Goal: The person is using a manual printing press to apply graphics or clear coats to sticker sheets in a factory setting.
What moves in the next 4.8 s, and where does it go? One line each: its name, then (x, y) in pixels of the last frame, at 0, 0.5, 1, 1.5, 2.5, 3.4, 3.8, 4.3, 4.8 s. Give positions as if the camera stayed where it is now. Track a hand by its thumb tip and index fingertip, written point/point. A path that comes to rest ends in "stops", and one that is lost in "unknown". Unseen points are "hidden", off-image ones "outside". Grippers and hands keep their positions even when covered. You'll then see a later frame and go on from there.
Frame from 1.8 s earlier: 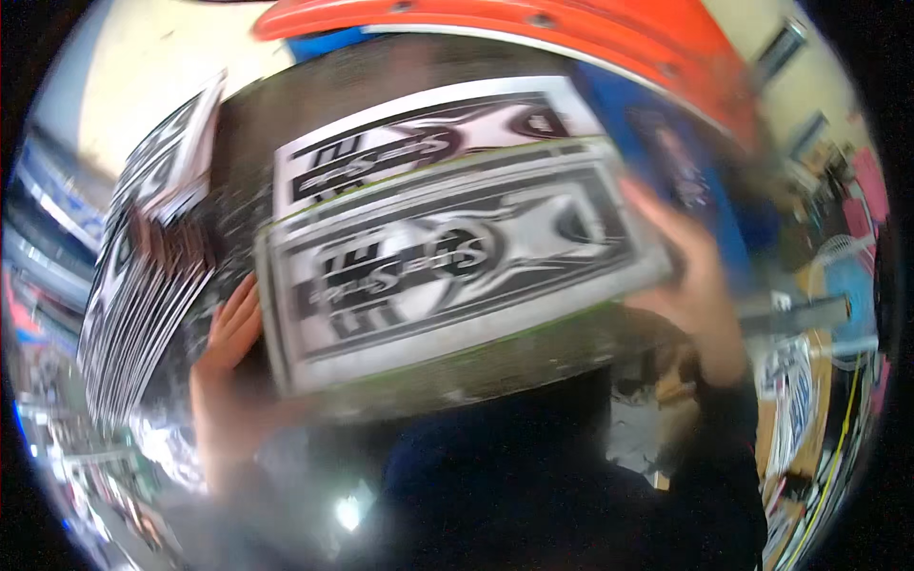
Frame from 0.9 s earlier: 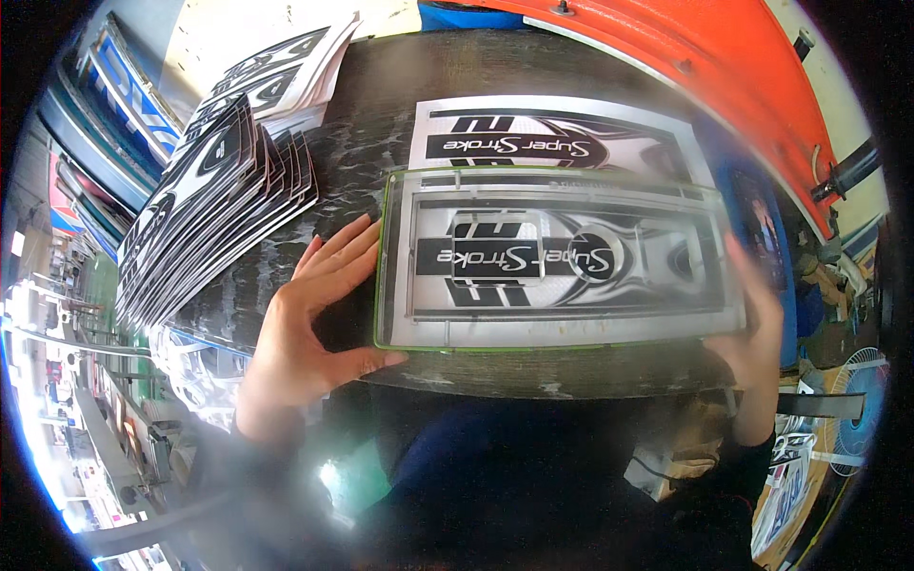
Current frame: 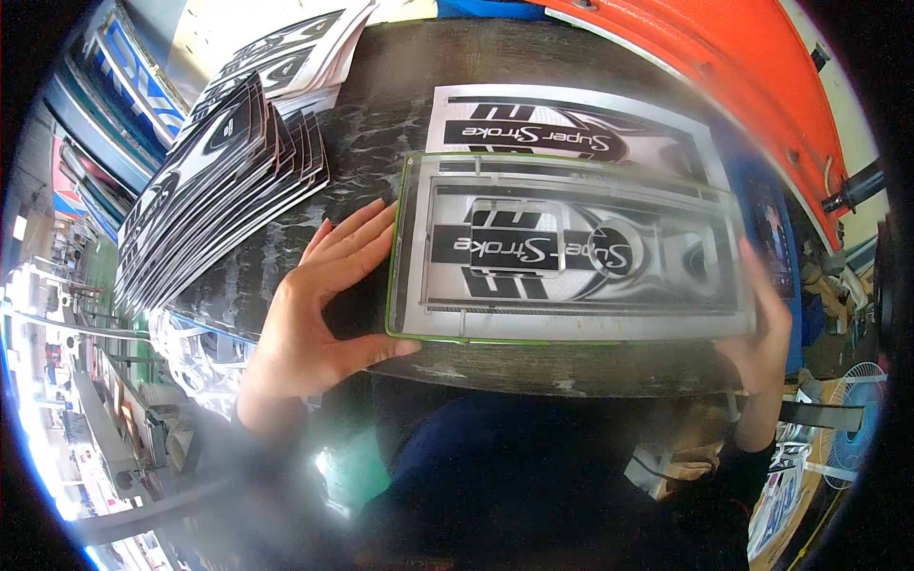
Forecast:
clear cutting die with green edge: (578, 251) (572, 249) (571, 251) (578, 271) stops
orange press swing head: (728, 60) (728, 60) (728, 60) (717, 52) (748, 115) (627, 181) (621, 187) (634, 172) (683, 109)

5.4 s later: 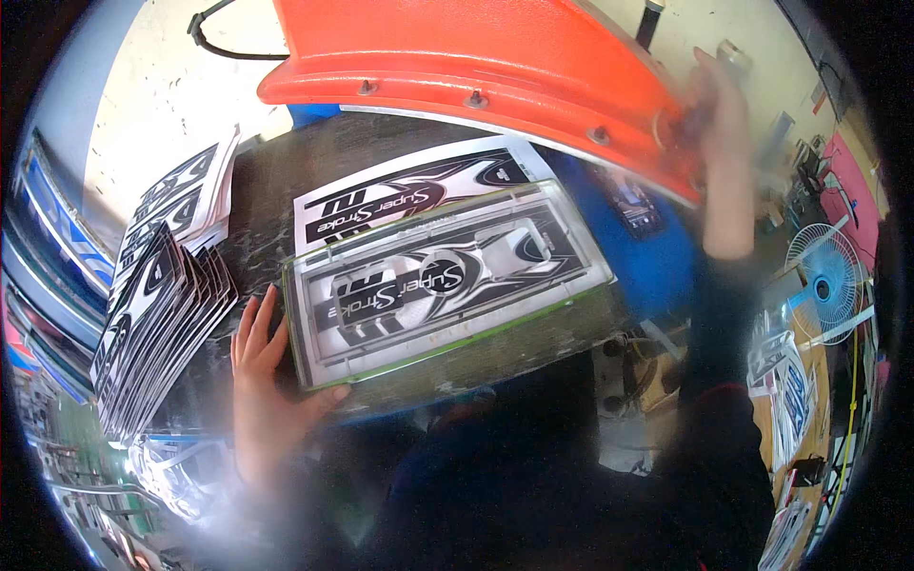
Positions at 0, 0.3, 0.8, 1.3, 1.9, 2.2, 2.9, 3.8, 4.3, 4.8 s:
clear cutting die with green edge: (446, 280) (448, 278) (425, 281) (449, 151) (628, 116) (623, 129) (633, 88) (511, 118) (438, 244) (419, 277)
orange press swing head: (486, 57) (484, 52) (500, 83) stops
white-bordered printed sheet: (436, 236) (436, 236) (436, 236) (436, 236) (436, 236) (436, 236) (436, 236) (463, 305) (461, 330) (461, 330)
black and white SuperStroke decal: (446, 280) (446, 280) (446, 280) (446, 280) (451, 283) (466, 315) (128, 312) (136, 302) stops
black and white SuperStroke decal: (414, 197) (414, 197) (414, 197) (414, 197) (414, 197) (414, 197) (414, 197) (439, 265) (438, 277) (438, 277)
left hand: (352, 393)/(298, 312) (353, 392)/(296, 312) (339, 392)/(268, 290) (342, 296)/(320, 250) (355, 311)/(339, 281) (390, 373)/(394, 355) (69, 346)/(64, 342) (450, 408)/(442, 304) (332, 384)/(285, 272) (320, 386)/(284, 283)
right hand: (699, 56)/(703, 79) (687, 48)/(690, 62) (527, 332)/(524, 262) (575, 279)/(573, 226) (660, 233)/(597, 204) (661, 235)/(595, 202) (671, 226)/(620, 187) (613, 234)/(631, 180) (528, 296)/(540, 230) (509, 318)/(517, 255)

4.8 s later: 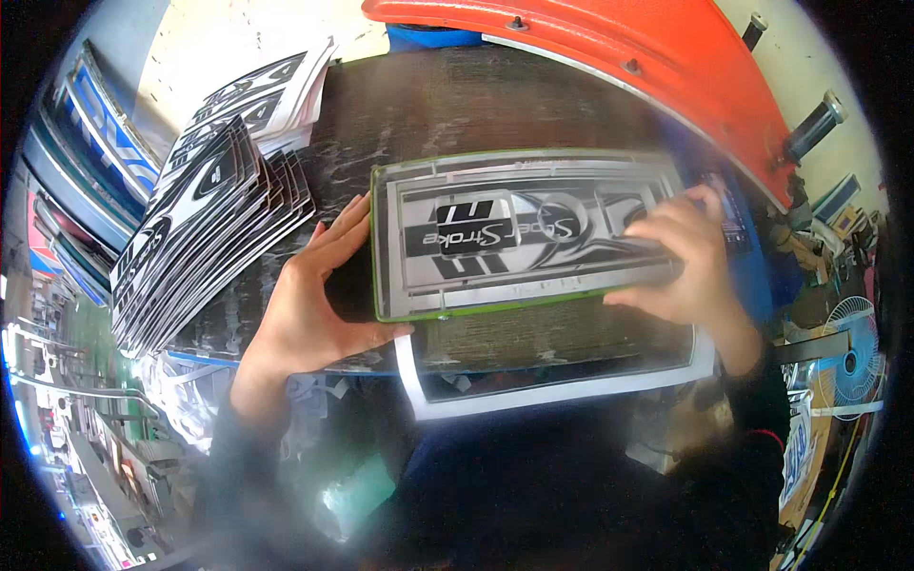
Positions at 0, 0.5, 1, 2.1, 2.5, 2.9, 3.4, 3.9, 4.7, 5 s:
clear cutting die with green edge: (531, 231) (529, 234) (529, 235) (571, 231) (545, 239) (546, 239) (535, 234) (534, 233) (547, 229) (547, 229)
orange press swing head: (636, 50) (636, 50) (636, 50) (636, 50) (636, 50) (636, 50) (636, 50) (636, 50) (623, 31) (634, 51)
left hand: (397, 328)/(381, 204) (392, 325)/(382, 210) (393, 325)/(381, 208) (425, 323)/(374, 224) (428, 330)/(377, 225) (420, 323)/(363, 222) (388, 337)/(374, 225) (389, 335)/(376, 225) (338, 290)/(313, 190) (356, 283)/(312, 169)
right hand: (612, 297)/(639, 236) (609, 301)/(635, 240) (612, 303)/(636, 239) (655, 303)/(675, 192) unknown

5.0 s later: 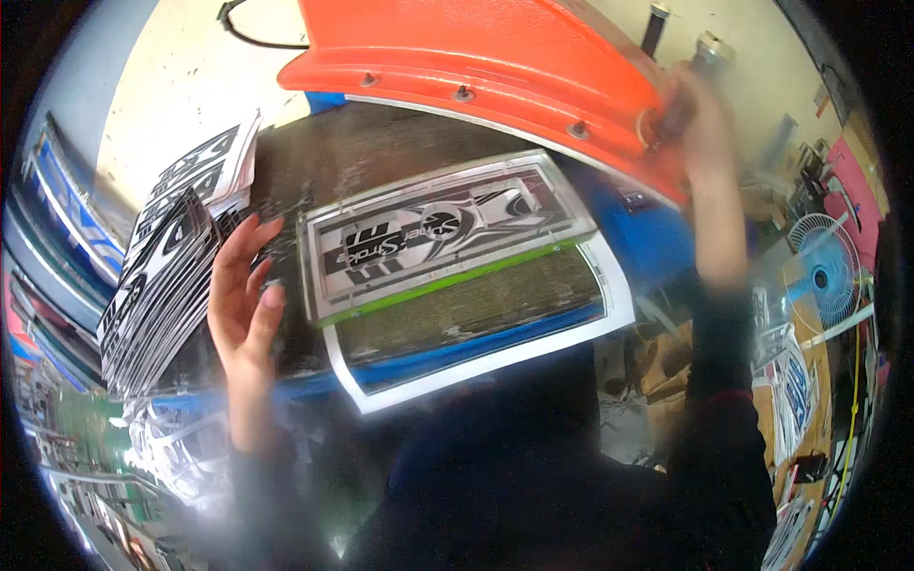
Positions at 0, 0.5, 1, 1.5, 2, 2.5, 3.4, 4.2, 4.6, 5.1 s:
clear cutting die with green edge: (446, 233) (446, 233) (446, 233) (446, 233) (446, 233) (446, 233) (446, 233) (432, 242) (427, 237) (462, 116)
orange press swing head: (493, 64) (480, 144) (451, 181) (417, 185) (417, 187) (472, 197) (494, 49) (415, 10) stops
left hand: (279, 287)/(246, 216) (401, 219)/(347, 52) (142, 183)/(73, 142) (98, 191)/(89, 238) (78, 411)/(39, 250) (342, 346)/(237, 232) (342, 330)/(251, 231) (340, 343)/(263, 236) unknown
right hand: (681, 68)/(675, 73) (602, 187)/(577, 71) (684, 37)/(710, 21) (660, 58)/(696, 53) (663, 52)/(691, 32) (699, 42)/(721, 28) (684, 40)/(688, 59) (503, 284)/(502, 216) (509, 275)/(514, 214) (564, 213)/(554, 176)

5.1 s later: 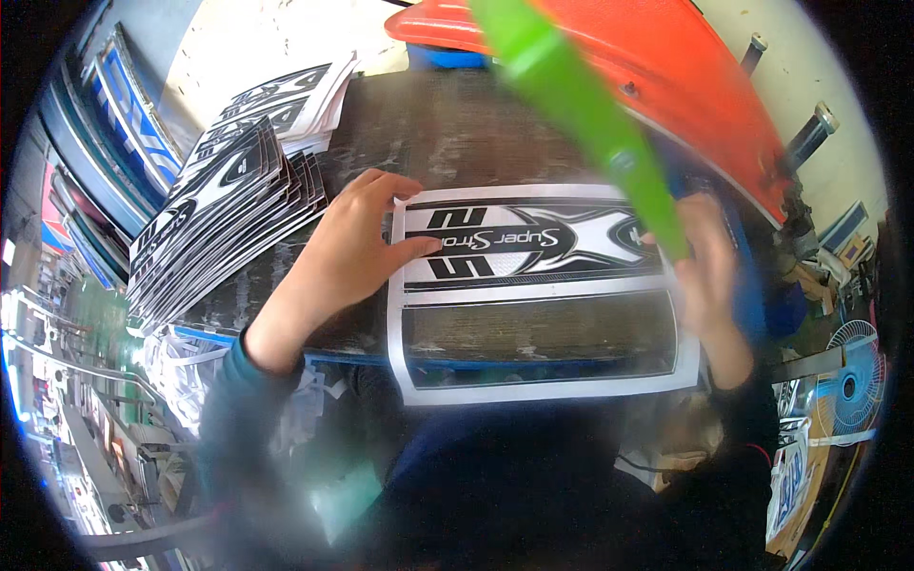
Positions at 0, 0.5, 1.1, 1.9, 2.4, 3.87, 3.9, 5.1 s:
clear cutting die with green edge: (593, 121) (735, 156) (751, 154) (782, 121) (774, 131) (781, 142) (782, 142) (819, 197)
white-bordered printed sheet: (543, 288) (543, 288) (543, 288) (543, 286) (119, 125) hidden hidden hidden
black and white SuperStroke decal: (531, 240) (535, 243) (408, 111) (207, 189) stops
white-bordered printed sheet: hidden hidden hidden (245, 109) (245, 109) (282, 91) (282, 90) (546, 215)
left hand: (431, 246)/(411, 191) (440, 245)/(444, 206) (289, 163)/(285, 150) (401, 313)/(408, 252) unknown
right hand: (677, 265)/(669, 216) (736, 248)/(688, 202) (748, 246)/(707, 205) (776, 257)/(736, 219) (756, 279)/(726, 234) (757, 299)/(725, 251) (756, 299)/(725, 251) (797, 279)/(777, 232)

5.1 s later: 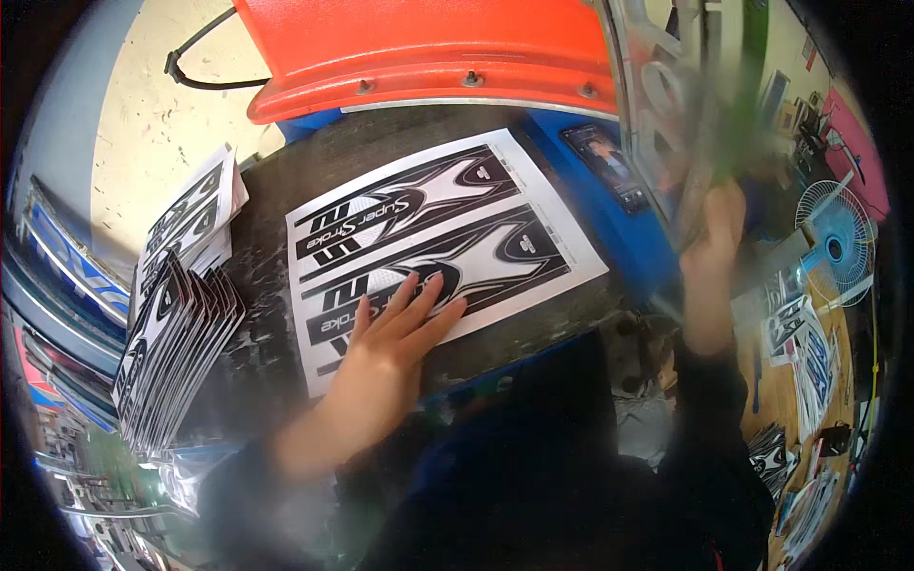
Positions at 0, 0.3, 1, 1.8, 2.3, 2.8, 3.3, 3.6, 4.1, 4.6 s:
clear cutting die with green edge: (685, 100) (561, 86) (413, 287) (413, 288) (427, 287) (452, 275) (454, 273) (453, 274) (442, 283) (423, 286)
left hand: (407, 345)/(456, 303) (414, 366)/(408, 279) (307, 368)/(285, 302) (338, 401)/(298, 307) (330, 402)/(296, 311) (335, 404)/(289, 317) (335, 405)/(286, 317) (333, 405)/(285, 315) (330, 402)/(294, 314) (330, 408)/(294, 314)
right hand: (713, 193)/(676, 152) (637, 212)/(640, 161) (515, 323)/(520, 254) (511, 327)/(516, 261) (554, 308)/(538, 184) (569, 299)/(557, 196) (568, 299)/(555, 198) (567, 300)/(555, 199) (574, 304)/(558, 205) (578, 292)/(569, 202)

